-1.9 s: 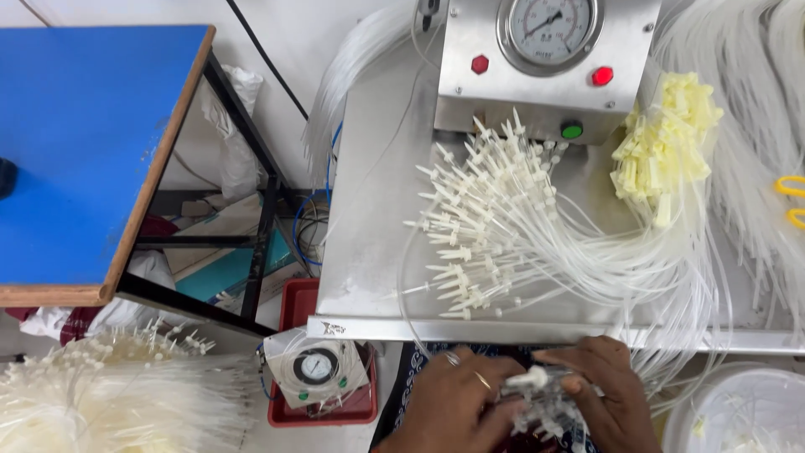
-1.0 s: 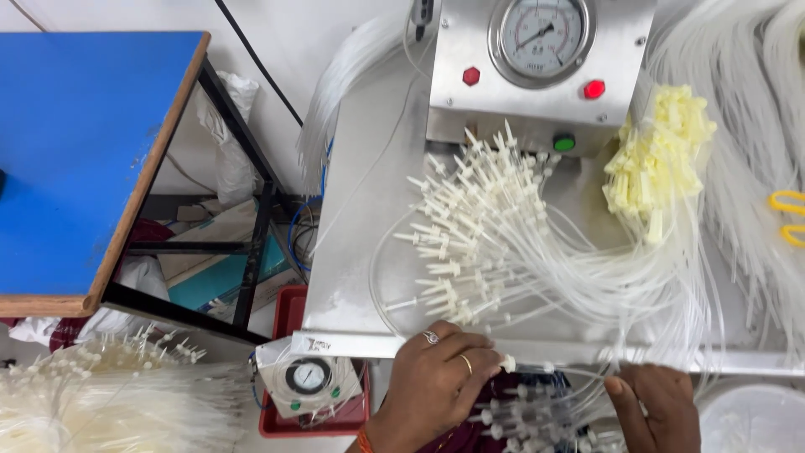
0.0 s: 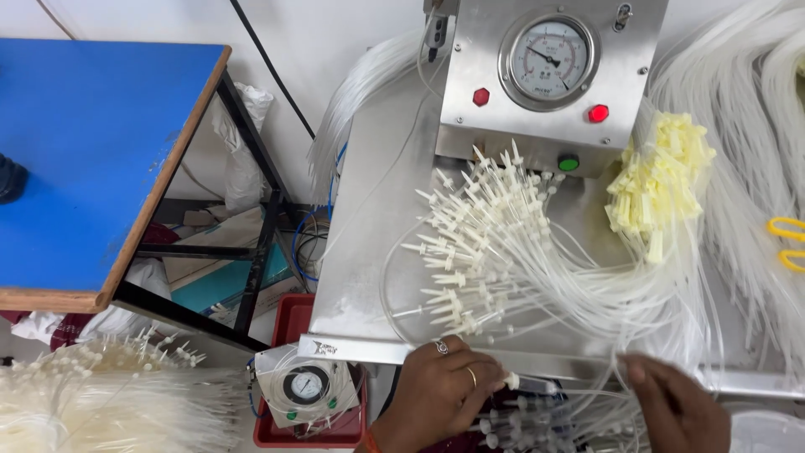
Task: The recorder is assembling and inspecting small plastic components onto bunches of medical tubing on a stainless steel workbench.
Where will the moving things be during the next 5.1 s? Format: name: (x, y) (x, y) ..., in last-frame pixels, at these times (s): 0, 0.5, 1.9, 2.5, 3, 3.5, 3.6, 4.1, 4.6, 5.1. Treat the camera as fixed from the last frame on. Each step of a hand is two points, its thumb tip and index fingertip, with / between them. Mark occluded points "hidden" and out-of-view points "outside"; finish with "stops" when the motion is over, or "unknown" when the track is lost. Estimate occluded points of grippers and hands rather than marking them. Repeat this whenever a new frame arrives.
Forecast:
clear pressure tester hose: (381, 289) (404, 309) (377, 281) (377, 284) (401, 301) (410, 312) (407, 310) (397, 308) (388, 295) (387, 287)
clear tube with white spike: (531, 384) (534, 441) hidden hidden hidden hidden hidden hidden hidden hidden
clear tube with white spike: hidden hidden (528, 376) (529, 378) (544, 440) (547, 431) (540, 429) stops
left hand: (495, 389)/(499, 382) (512, 449)/(504, 438) (495, 378)/(497, 369) (496, 380)/(498, 372) (511, 440)/(508, 429) (518, 443)/(513, 436) (516, 440)/(514, 436) (504, 437)/(513, 433) (499, 424)/(505, 414) (503, 424)/(504, 411)
right hand: (624, 372)/(619, 358) (514, 303)/(518, 292) (595, 390)/(591, 376) (607, 389)/(596, 370) (718, 441)/(722, 415) (601, 372)/(630, 301) (573, 294)/(600, 235) (544, 307)/(558, 265) (541, 313)/(545, 280) (544, 349)/(544, 303)

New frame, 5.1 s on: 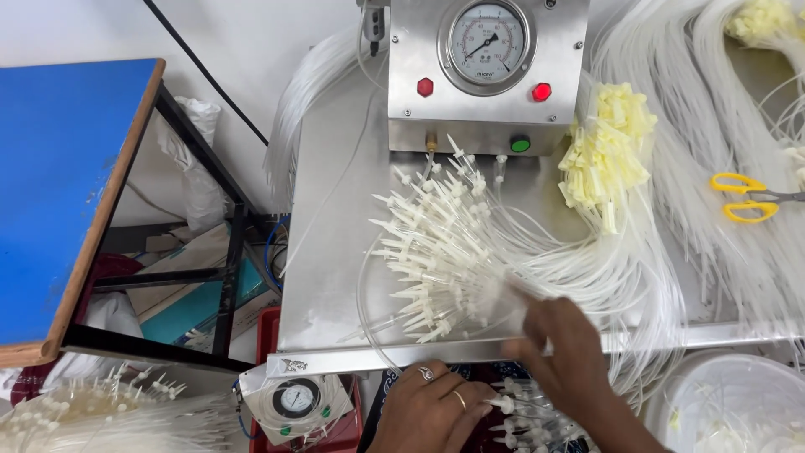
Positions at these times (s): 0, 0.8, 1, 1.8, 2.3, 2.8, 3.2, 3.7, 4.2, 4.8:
clear pressure tester hose: (360, 289) (362, 264) (347, 266) (334, 271) (358, 284) (361, 284) (352, 292) (353, 291) (357, 289) (371, 307)
clear tube with white spike: hidden hidden hidden hidden (535, 363) (524, 376) (514, 369) (518, 363) (517, 362) (522, 421)
left hand: (488, 411)/(488, 398) (496, 353)/(488, 324) (459, 344)/(456, 323) (465, 333)/(479, 313) (489, 370)/(483, 357) (495, 387)/(497, 375) (479, 376)/(476, 370) (485, 361)/(484, 360) (483, 369)/(484, 362) (502, 427)/(489, 423)
right hand: (520, 331)/(517, 286) (491, 295)/(487, 269) (540, 290)/(535, 270) (527, 301)/(526, 265) (543, 369)/(542, 345) (530, 378)/(530, 363) (594, 369)/(599, 368) (596, 364)/(587, 341) (610, 355)/(600, 344) (500, 321)/(510, 304)

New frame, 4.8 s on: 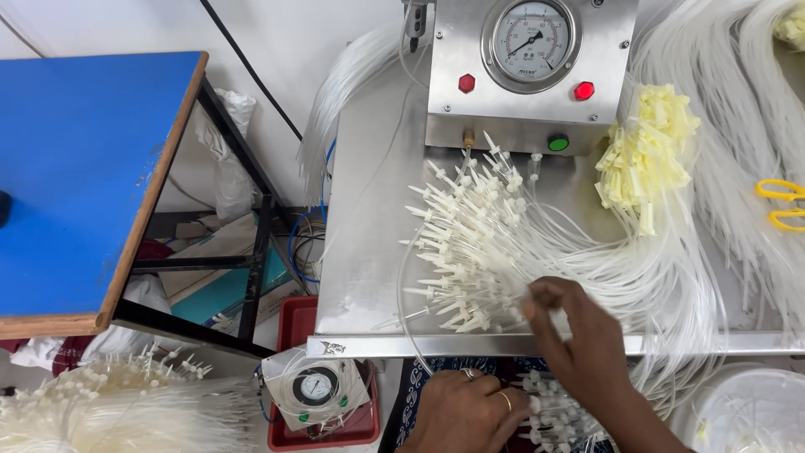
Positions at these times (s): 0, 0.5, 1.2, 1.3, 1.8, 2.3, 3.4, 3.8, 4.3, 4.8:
bunch of clear tubes with white spikes: (547, 264) (555, 254) (555, 254) (555, 254) (555, 254) (555, 254) (553, 262) (557, 236) (548, 257) (548, 257)
clear pressure tester hose: (399, 289) (386, 269) (395, 266) (395, 267) (380, 265) (379, 273) (401, 291) (363, 242) (376, 264) (395, 275)
clear tube with white spike: hidden hidden hidden hidden hidden hidden hidden (515, 271) (528, 345) (553, 377)
left hand: (525, 411)/(513, 407) (496, 363)/(496, 349) (505, 362)/(506, 349) (509, 363)/(510, 352) (506, 348)/(504, 339) (512, 351)/(510, 348) (558, 436)/(534, 403) (501, 302)/(503, 292) (493, 339)/(500, 320) (515, 381)/(512, 368)
right hand: (528, 308)/(537, 292) (551, 372)/(544, 346) (560, 362)/(558, 349) (555, 366)/(554, 350) (603, 372)/(611, 379) (604, 352)/(596, 337) (527, 295)/(530, 288) (523, 264)/(525, 257) (520, 361)/(516, 313) (546, 387)/(542, 357)

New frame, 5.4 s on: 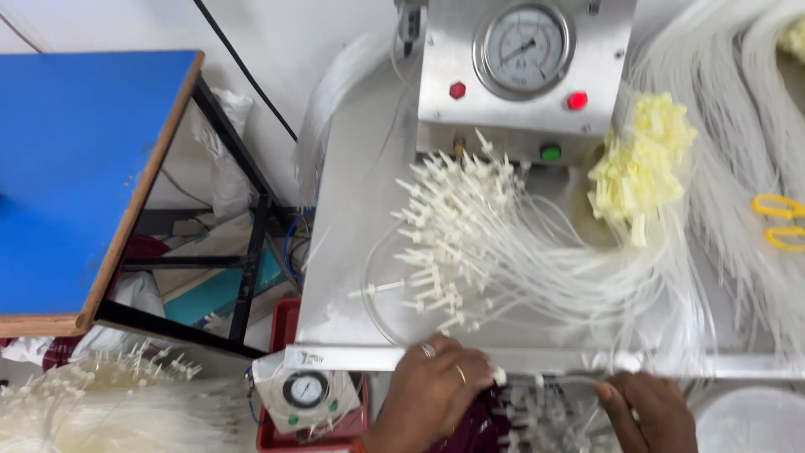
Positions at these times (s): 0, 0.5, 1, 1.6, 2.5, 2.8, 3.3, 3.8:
clear pressure tester hose: (365, 279) (364, 295) (367, 294) (391, 314) (369, 300) (357, 294) stops
clear tube with white spike: (519, 377) (528, 391) (529, 385) (516, 443) hidden hidden hidden hidden
clear tube with white spike: hidden hidden hidden (465, 354) (510, 404) (511, 379) (521, 381) (519, 380)
left hand: (479, 378)/(481, 375) (498, 382)/(494, 379) (493, 392)/(494, 384) (491, 452)/(490, 447) (479, 408)/(479, 400) (464, 382)/(470, 371) (488, 382)/(483, 374) (484, 385)/(482, 376)
right hand: (604, 386)/(606, 391) (604, 403)/(588, 375) (606, 382)/(595, 363) (454, 354)/(460, 313) (530, 413)/(524, 389) (600, 387)/(610, 400) (611, 379)/(607, 359) (614, 378)/(601, 360)

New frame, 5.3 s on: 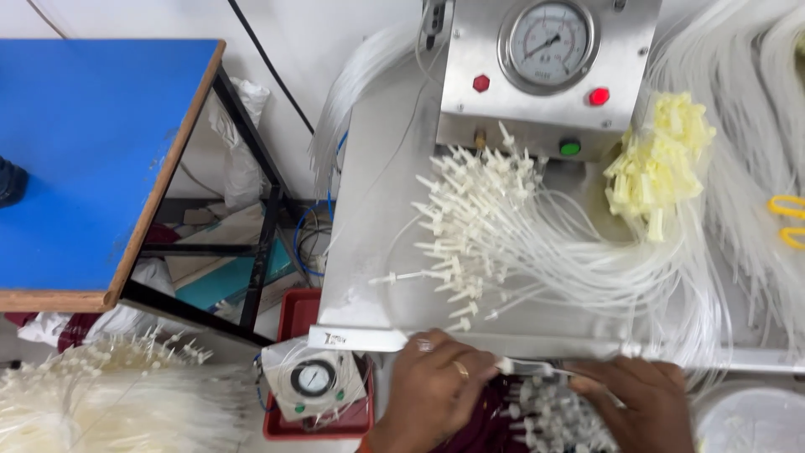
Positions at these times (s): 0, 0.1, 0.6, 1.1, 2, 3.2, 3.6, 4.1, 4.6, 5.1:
bunch of clear tubes with white spikes: (553, 255) (553, 255) (553, 255) (553, 255) (553, 255) (553, 255) (553, 255) (553, 255) (572, 268) (567, 293)
clear pressure tester hose: (387, 267) (374, 277) (384, 279) (386, 284) (394, 300) (381, 289) (380, 292) (381, 285) (422, 303) (402, 286)
clear tube with white spike: hidden hidden hidden hidden (531, 373) (531, 374) (530, 379) (529, 369) (581, 441) hidden
left hand: (494, 378)/(498, 371) (481, 361)/(481, 352) (499, 367)/(503, 359) (505, 370)/(505, 362) (522, 452)/(505, 417) (500, 381)/(505, 373) (506, 377)/(500, 370) (504, 374)/(507, 369) (554, 438)/(545, 427) (562, 449)/(536, 400)
right hand: (575, 385)/(578, 366) (606, 379)/(614, 384) (620, 366)/(607, 348) (620, 372)/(606, 354) (527, 385)/(529, 345) (614, 372)/(612, 348) (615, 376)/(602, 350) (616, 382)/(604, 360) (566, 306)/(578, 264) (589, 339)/(588, 300)

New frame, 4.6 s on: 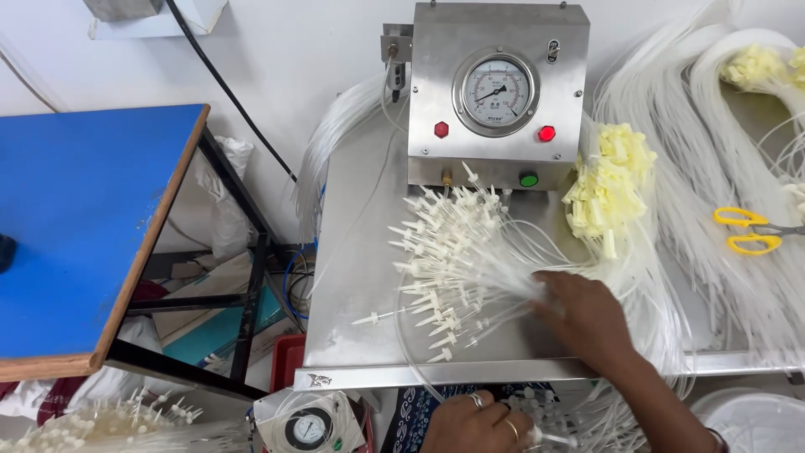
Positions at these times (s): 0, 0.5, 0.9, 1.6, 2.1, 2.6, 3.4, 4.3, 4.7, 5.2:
bunch of clear tubes with white spikes: (528, 277) (529, 302) (517, 284) (522, 291) stops
clear pressure tester hose: (396, 321) (375, 306) (388, 310) (373, 307) (370, 312) (350, 298) (358, 309) (377, 325) (358, 313) (340, 306)
clear tube with white spike: hidden hidden hidden (525, 389) (528, 400) (502, 383) (518, 394) hidden hidden hidden
clear tube with white spike: hidden hidden hidden hidden hidden hidden hidden (452, 358) (511, 396) (495, 376)
left hand: (526, 439)/(517, 430) (531, 446)/(506, 403) (518, 438)/(509, 430) (481, 396)/(474, 379) (475, 401)/(474, 386) (468, 382)/(459, 375) (489, 388)/(477, 381) (493, 449)/(481, 441) (463, 401)/(462, 388) (451, 373)/(450, 364)
right hand: (529, 313)/(536, 274) (554, 343)/(550, 307) (516, 325)/(518, 305) (540, 407)/(534, 374) (547, 412)/(544, 386) (580, 400)/(587, 400) (598, 388)/(590, 366) (456, 374)/(457, 345) (530, 404)/(528, 387) (573, 399)/(576, 398)

